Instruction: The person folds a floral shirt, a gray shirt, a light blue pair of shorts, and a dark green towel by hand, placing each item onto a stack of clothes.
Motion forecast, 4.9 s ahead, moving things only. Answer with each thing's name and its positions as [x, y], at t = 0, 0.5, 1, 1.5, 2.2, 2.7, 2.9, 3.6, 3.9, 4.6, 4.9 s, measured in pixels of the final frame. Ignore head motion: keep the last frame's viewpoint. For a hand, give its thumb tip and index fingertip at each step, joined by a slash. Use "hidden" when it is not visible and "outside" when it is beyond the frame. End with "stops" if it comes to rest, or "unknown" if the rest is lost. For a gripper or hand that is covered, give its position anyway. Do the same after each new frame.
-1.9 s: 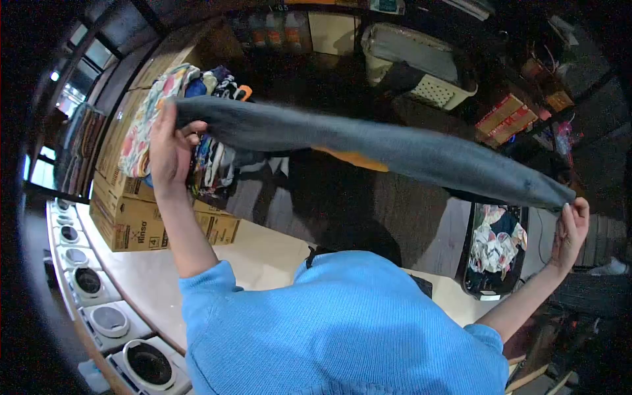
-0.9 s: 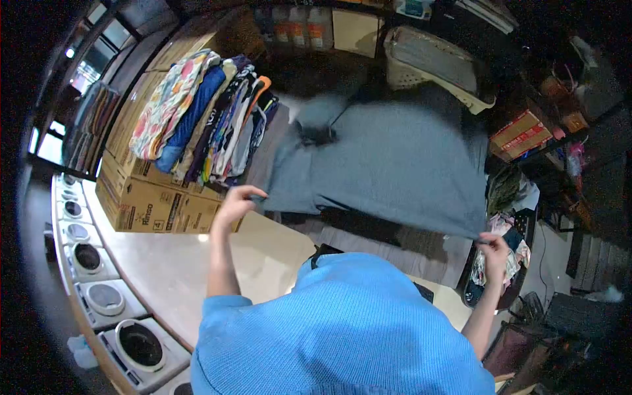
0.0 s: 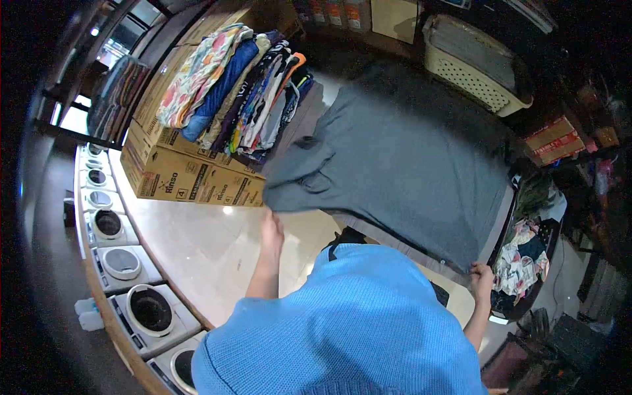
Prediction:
gray shirt with orange patches: [400, 168] [412, 157] [427, 158] [410, 168] [375, 162] [381, 149] [376, 158] [408, 170] [406, 163] [387, 154] [381, 167]
left hand: [267, 207]/[274, 206] [328, 86]/[329, 82] [348, 138]/[336, 141] [298, 159]/[294, 161] [336, 175]/[323, 154] [341, 175]/[320, 151] [341, 174]/[316, 153] [308, 166]/[301, 159] [351, 88]/[349, 84] [333, 104]/[333, 104] [327, 138]/[323, 132]
right hand: [476, 275]/[475, 271] [509, 239]/[505, 237] [500, 227]/[499, 228] [493, 234]/[494, 233] [397, 117]/[389, 102] [410, 73]/[408, 69] [453, 140]/[456, 144] [483, 196]/[485, 190] [495, 174]/[497, 159] [496, 218]/[499, 211] [468, 240]/[468, 237]

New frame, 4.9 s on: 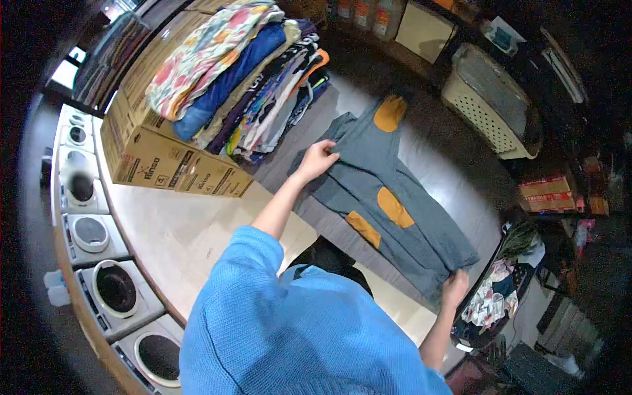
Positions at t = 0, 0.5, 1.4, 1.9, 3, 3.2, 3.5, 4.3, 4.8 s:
gray shirt with orange patches: [387, 197] [370, 182] [375, 173] [392, 206] [403, 212] [394, 201] [396, 203] [357, 188] [376, 191]
left hand: [336, 155]/[333, 146] [336, 152]/[333, 139] [332, 149]/[334, 148] [342, 141]/[340, 141] [375, 136]/[375, 122] [393, 227]/[407, 209] [388, 258]/[410, 229] [362, 212]/[361, 209] [369, 198]/[354, 177]
right hand: [453, 279]/[455, 276] [437, 188]/[436, 175] [418, 224]/[418, 212] [448, 256]/[456, 255] [459, 258]/[471, 272] [454, 251]/[461, 260] [480, 235]/[487, 234] [409, 183]/[417, 183] [426, 185]/[431, 174]

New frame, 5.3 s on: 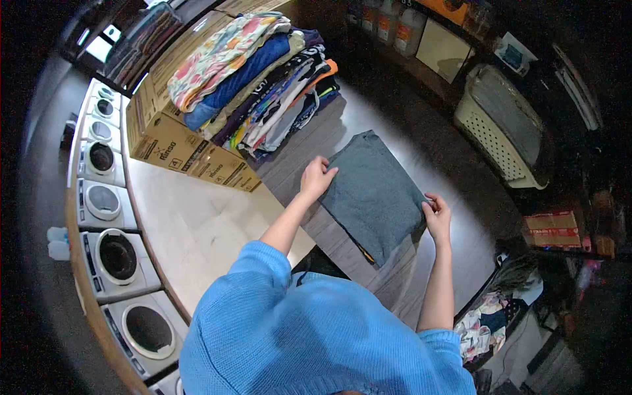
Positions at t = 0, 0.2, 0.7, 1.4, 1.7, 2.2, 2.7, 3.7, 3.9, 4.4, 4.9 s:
gray shirt with orange patches: [375, 196] [379, 194] [384, 194] [363, 188] [304, 211] [269, 106] outside [200, 66] [237, 65] [239, 63] [224, 56]
left hand: [334, 170]/[325, 164] [340, 161]/[334, 156] [388, 177]/[396, 157] [351, 189]/[364, 193] [292, 217]/[315, 222] [242, 85]/[282, 84] outside [162, 51]/[166, 32] [212, 86]/[206, 57] [195, 117]/[208, 59] [220, 324]/[349, 238]
right hand: [423, 203]/[426, 194] [433, 206]/[435, 198] [401, 212]/[424, 202] [366, 210]/[375, 197] [280, 266]/[274, 252] [216, 149]/[269, 105] [128, 28]/[145, 12] [157, 64]/[163, 44] [203, 64]/[221, 43] [218, 96]/[244, 73] [433, 293]/[445, 294]

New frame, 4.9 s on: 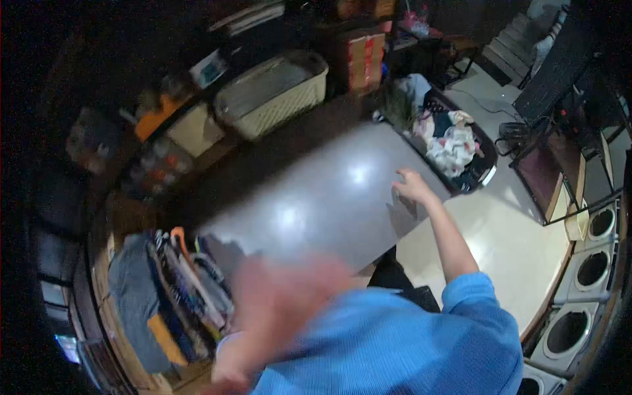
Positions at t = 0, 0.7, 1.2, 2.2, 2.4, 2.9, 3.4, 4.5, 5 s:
light blue shorts: [415, 89] [415, 82] [402, 68] [378, 157] [321, 142] [266, 164] [269, 156] [301, 200] [305, 186]
left hand: [238, 332]/[208, 224] [370, 139]/[397, 122] [520, 39]/[505, 5] [319, 135]/[317, 122] [198, 160]/[195, 145] [129, 224]/[139, 200] [114, 195]/[120, 188] [294, 278]/[290, 268] [296, 171]/[289, 156]
right hand: [390, 185]/[394, 173] [408, 87]/[416, 92] [395, 118]/[395, 121] [355, 102]/[349, 99] [398, 60]/[386, 49] [419, 46]/[399, 41] [364, 9]/[338, 13] [410, 157]/[404, 153] [308, 144]/[301, 104]

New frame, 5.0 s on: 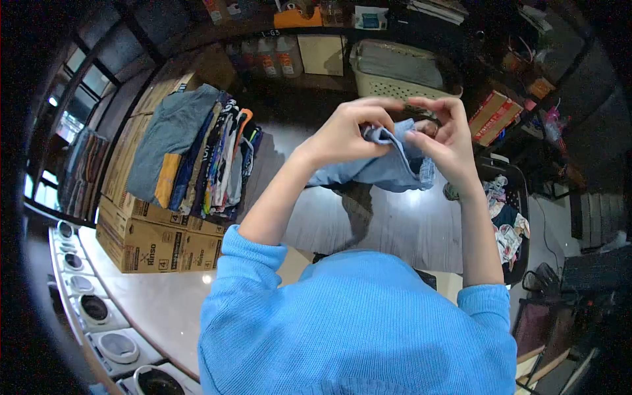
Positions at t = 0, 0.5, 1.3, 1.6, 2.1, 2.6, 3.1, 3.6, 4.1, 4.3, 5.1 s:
light blue shorts: [380, 163] [343, 158] [314, 69] [331, 154] [355, 177] [334, 175] [331, 179] [335, 189] [341, 195] [345, 194] [369, 192]
left hand: [384, 148]/[389, 133] [337, 130]/[330, 108] [247, 42]/[242, 27] [305, 207]/[313, 198] [298, 168]/[274, 165] [271, 154]/[266, 147] [280, 114]/[282, 117] [275, 229]/[277, 216] [271, 205]/[273, 201] [285, 184]/[281, 178] [358, 189]/[354, 176]
right hand: [409, 137]/[427, 106] [397, 179]/[410, 157] [427, 44]/[433, 10] [420, 178]/[424, 179] [387, 256]/[391, 232] [422, 267]/[420, 256] [447, 197]/[444, 181] [396, 258]/[395, 244] [428, 247]/[428, 243] [427, 224]/[432, 220] [423, 193]/[408, 195]

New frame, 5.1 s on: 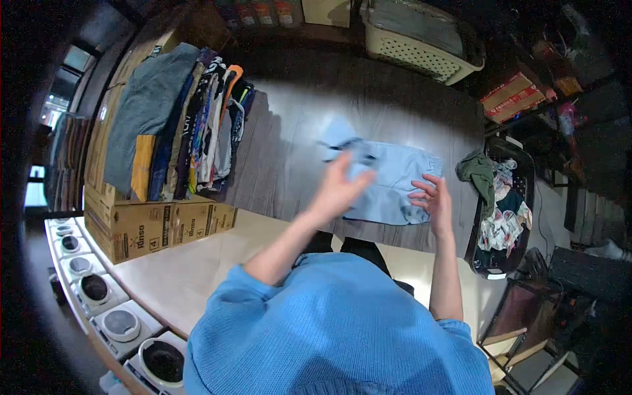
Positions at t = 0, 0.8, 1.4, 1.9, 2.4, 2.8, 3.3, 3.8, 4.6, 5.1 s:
light blue shorts: [385, 180] [381, 187] [85, 128] [117, 142] [127, 134] [138, 114] stops
white patterned garment: [500, 229] [500, 229] [500, 229] [500, 229] [500, 229] [500, 229] [505, 235] [506, 200] [444, 197] [512, 225]
dark teal cloth: [510, 202] [510, 202] [510, 202] [510, 202] [510, 202] [510, 202] [510, 202] [510, 202] [497, 210] [558, 216]
left hand: [373, 176]/[367, 156] [361, 181]/[365, 180] [82, 195]/[76, 188] [123, 199]/[106, 196] [140, 149]/[114, 147] [142, 147]/[117, 141] [335, 167]/[303, 127] [441, 214]/[438, 176] [425, 206]/[389, 180] [497, 233]/[491, 216]
right hand: [441, 181]/[422, 178] [410, 195]/[409, 187] [104, 65]/[116, 56] [139, 62]/[128, 50] [118, 125]/[122, 103] [238, 111]/[241, 81] [488, 238]/[511, 232] [500, 189]/[499, 188] [495, 212]/[495, 220] [579, 209]/[573, 207]

